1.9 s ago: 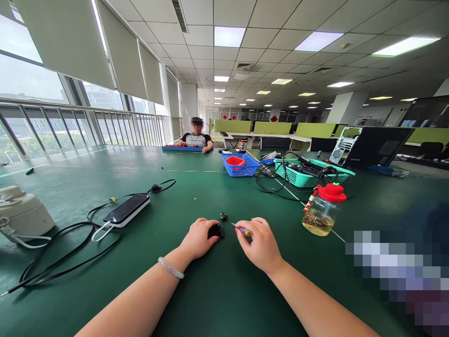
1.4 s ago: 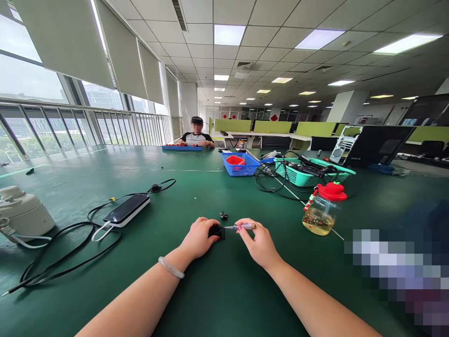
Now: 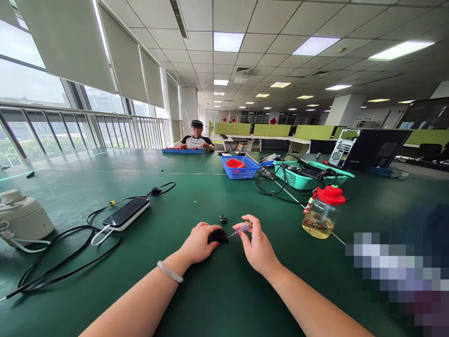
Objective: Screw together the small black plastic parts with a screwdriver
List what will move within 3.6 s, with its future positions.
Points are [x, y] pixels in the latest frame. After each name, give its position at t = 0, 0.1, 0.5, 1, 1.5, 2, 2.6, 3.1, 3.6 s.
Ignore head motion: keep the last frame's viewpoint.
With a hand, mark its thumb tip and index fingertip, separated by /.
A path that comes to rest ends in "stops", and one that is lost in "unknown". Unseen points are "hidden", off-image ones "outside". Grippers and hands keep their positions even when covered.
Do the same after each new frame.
slim screwdriver with clear handle: [240, 230] [240, 230] [234, 238] [237, 236] [236, 232] [238, 229] [240, 222] [236, 227] [240, 229]
small black plastic insert: [223, 219] [223, 219] [223, 219] [223, 219] [223, 219] [223, 219] [223, 219] [223, 219] [219, 238]
left hand: [217, 244]/[222, 229] [217, 244]/[222, 230] [218, 245]/[223, 229] [220, 246]/[223, 232] [220, 245]/[225, 230] [213, 230]/[223, 221] [213, 228]/[214, 226] [211, 232]/[214, 227] [221, 245]/[225, 233]
right hand: [243, 231]/[241, 219] [243, 231]/[241, 220] [234, 241]/[227, 237] [239, 238]/[233, 232] [239, 233]/[234, 228] [244, 232]/[239, 228] [245, 226]/[237, 225] [240, 231]/[230, 226] [252, 221]/[247, 218]

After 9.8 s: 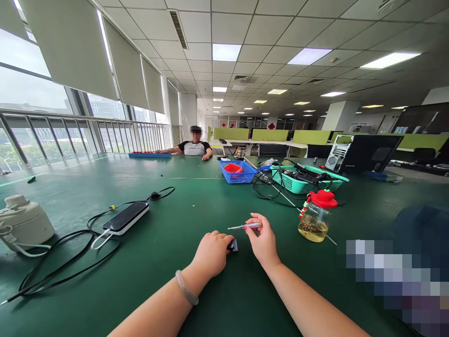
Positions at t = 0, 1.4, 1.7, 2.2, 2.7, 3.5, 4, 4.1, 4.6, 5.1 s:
slim screwdriver with clear handle: [246, 226] [243, 246] [237, 262] [249, 241] [249, 240] [246, 235] [245, 243] [241, 246] [243, 238] [259, 227]
black plastic housing: [232, 246] [224, 242] stops
left hand: [227, 250]/[234, 243] [226, 248]/[229, 238] [224, 248]/[229, 238] [226, 247]/[229, 238] [225, 247]/[226, 233] [226, 250]/[228, 236] [227, 252]/[228, 237] [227, 251]/[228, 237] [226, 251]/[229, 238] [214, 236]/[222, 225]
right hand: [246, 225]/[250, 216] [238, 242]/[238, 248] [228, 257]/[233, 266] [244, 229]/[245, 246] [242, 232]/[243, 244] [243, 226]/[244, 239] [240, 236]/[241, 249] [236, 241]/[237, 253] [238, 233]/[238, 245] [258, 218]/[256, 227]

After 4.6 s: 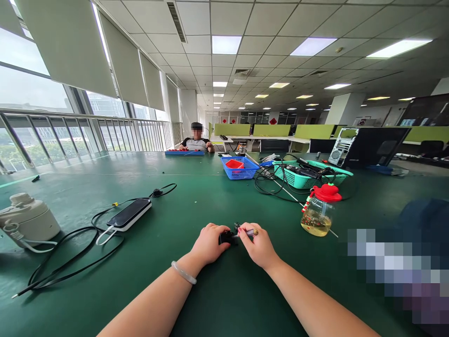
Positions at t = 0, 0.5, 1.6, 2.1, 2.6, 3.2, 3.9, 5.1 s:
slim screwdriver with clear handle: [245, 233] [260, 222] [255, 224] stops
small black plastic insert: [236, 226] [236, 226] [236, 226] [232, 238] [236, 242] [235, 243] [234, 242] [231, 240]
left hand: [228, 245]/[231, 233] [216, 232]/[224, 220] [226, 244]/[230, 238] [233, 247]/[231, 229] [237, 248]/[236, 234] [235, 245]/[236, 234] [232, 243]/[234, 233] [229, 241]/[229, 236]
right hand: [240, 228]/[240, 240] [260, 213]/[257, 222] [252, 215]/[251, 226] [253, 216]/[251, 227] [259, 212]/[258, 224] stops

